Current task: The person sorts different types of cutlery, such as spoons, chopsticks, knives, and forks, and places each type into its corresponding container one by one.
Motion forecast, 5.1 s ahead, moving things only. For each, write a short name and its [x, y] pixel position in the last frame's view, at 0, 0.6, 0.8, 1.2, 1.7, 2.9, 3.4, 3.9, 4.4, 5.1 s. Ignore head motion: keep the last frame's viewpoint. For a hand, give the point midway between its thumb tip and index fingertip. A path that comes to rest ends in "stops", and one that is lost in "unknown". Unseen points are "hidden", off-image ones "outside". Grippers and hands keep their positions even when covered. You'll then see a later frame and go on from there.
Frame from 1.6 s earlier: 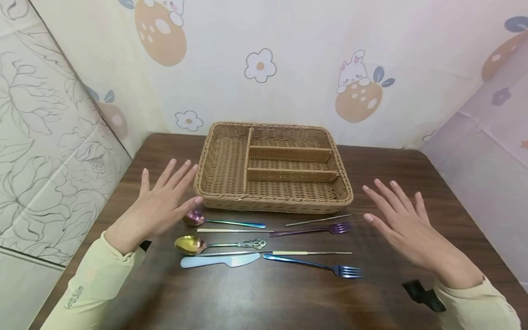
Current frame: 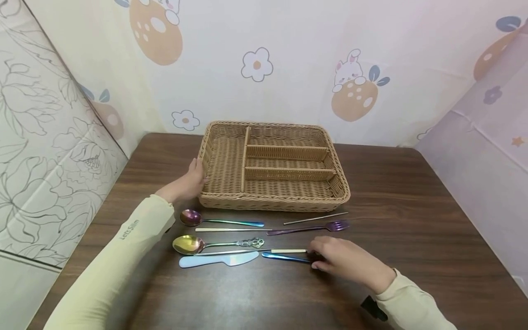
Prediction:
iridescent blue fork: [309, 261] [309, 261] [309, 261] [308, 260] [306, 249] [299, 220] [297, 193] [289, 179] [290, 182] [291, 186]
left hand: [209, 167] [207, 168] [207, 168] [208, 167] [241, 173] [287, 225] [282, 194] [277, 183] [283, 185] [288, 187]
right hand: [320, 262] [320, 267] [320, 267] [319, 266] [319, 255] [310, 226] [343, 167] [350, 166] [344, 170] [348, 170]

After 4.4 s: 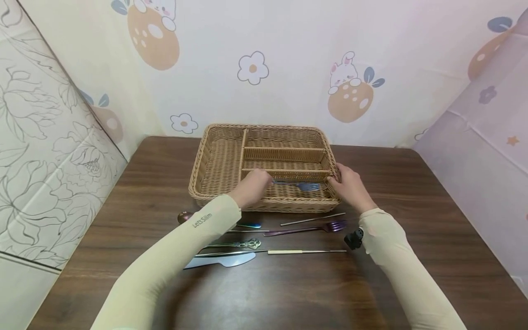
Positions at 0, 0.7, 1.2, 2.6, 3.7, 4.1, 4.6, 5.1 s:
left hand: [280, 186] [285, 188] [282, 190] [273, 176] [205, 161] stops
right hand: [340, 170] [343, 171] [343, 171] [342, 169] [305, 234] [303, 252] stops

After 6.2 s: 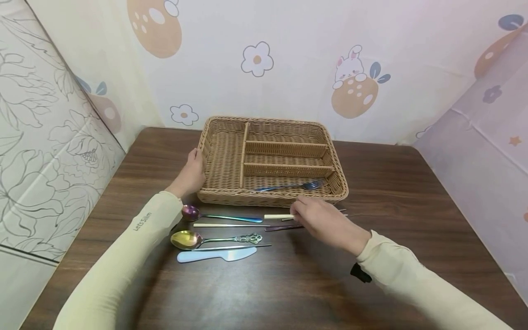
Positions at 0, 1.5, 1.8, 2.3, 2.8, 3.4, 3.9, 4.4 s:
cream-handled metal chopstick: [301, 216] [301, 196] [301, 196] [300, 196] [297, 197] [291, 196] [292, 189] [289, 166]
left hand: [207, 157] [207, 158] [207, 158] [215, 154] [276, 177] [287, 200] [285, 192] [274, 173]
right hand: [303, 217] [303, 197] [303, 197] [301, 198] [298, 197] [296, 196] [298, 186] [336, 158]

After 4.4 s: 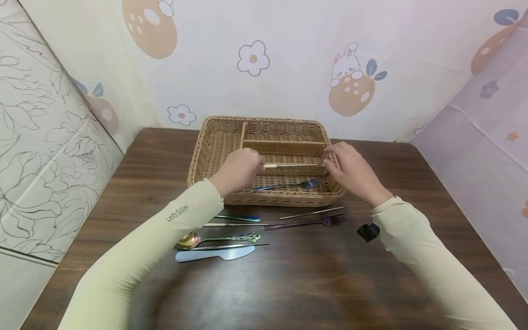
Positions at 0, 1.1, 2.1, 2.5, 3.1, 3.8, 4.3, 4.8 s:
cream-handled metal chopstick: [285, 165] [286, 145] [292, 147] [292, 150] [288, 161] hidden hidden hidden
left hand: [271, 171] [266, 144] [279, 145] [281, 146] [281, 153] [281, 157] stops
right hand: [333, 156] [346, 167] stops

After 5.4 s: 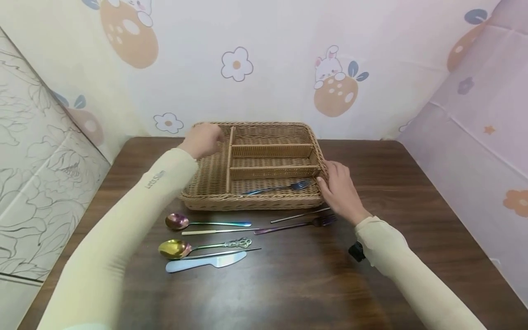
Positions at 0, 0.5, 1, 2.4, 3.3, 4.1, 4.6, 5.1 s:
purple fork: [295, 225] [295, 225] [294, 226] [295, 225] [293, 211] [286, 196] [279, 190] [277, 186]
left hand: [227, 145] [198, 148] [194, 156] [192, 162] [191, 162] [263, 170] [280, 194] [280, 191]
right hand: [330, 169] [316, 200] [304, 223] [306, 223] [305, 211] [296, 196] [291, 191] [288, 187]

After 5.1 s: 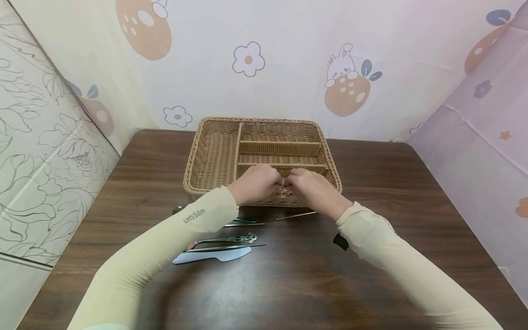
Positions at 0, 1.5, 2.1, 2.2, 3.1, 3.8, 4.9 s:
purple fork: [285, 184] [274, 150] [272, 135] [273, 134] [286, 149] [289, 171] [284, 184]
left hand: [288, 190] [273, 149] [272, 133] [273, 132] [287, 146] [288, 168] [283, 179]
right hand: [295, 186] [340, 165] stops

